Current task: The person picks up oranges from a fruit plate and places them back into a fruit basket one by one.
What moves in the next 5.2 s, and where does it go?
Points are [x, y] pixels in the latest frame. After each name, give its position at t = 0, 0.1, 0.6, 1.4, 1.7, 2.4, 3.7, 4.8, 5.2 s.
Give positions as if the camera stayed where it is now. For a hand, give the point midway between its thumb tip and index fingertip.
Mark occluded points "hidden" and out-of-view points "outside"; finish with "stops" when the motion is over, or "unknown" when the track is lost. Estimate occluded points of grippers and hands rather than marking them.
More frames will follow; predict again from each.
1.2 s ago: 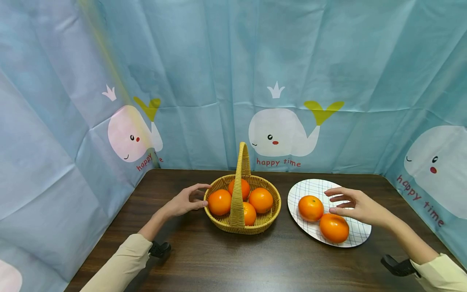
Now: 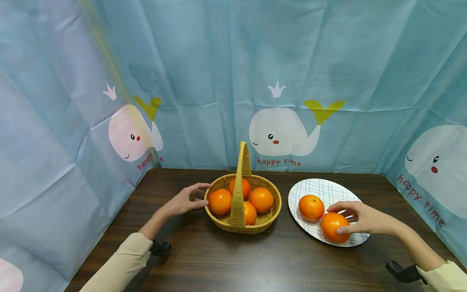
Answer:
orange: [335, 228] [337, 226] [341, 212] [332, 197] [324, 191] [308, 184] [283, 177] [261, 175] [258, 181]
right hand: [331, 222] [332, 221] [338, 208] [330, 193] [322, 188] [307, 181] [280, 173] [258, 171] [269, 171]

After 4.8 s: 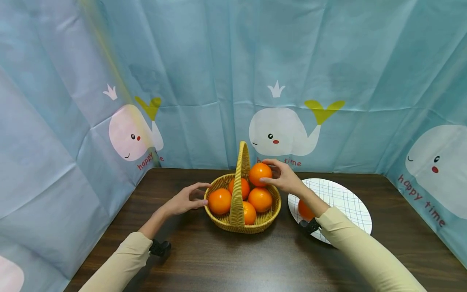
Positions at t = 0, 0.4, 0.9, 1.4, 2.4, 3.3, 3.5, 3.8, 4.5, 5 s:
orange: [306, 209] [306, 209] [306, 209] [306, 209] [310, 209] [307, 195] [301, 192] [294, 190] [279, 193] [267, 202]
right hand: [258, 171] [268, 170] [295, 177] [310, 192] [308, 208] [306, 193] [302, 191] [294, 188] [279, 192] [269, 202]

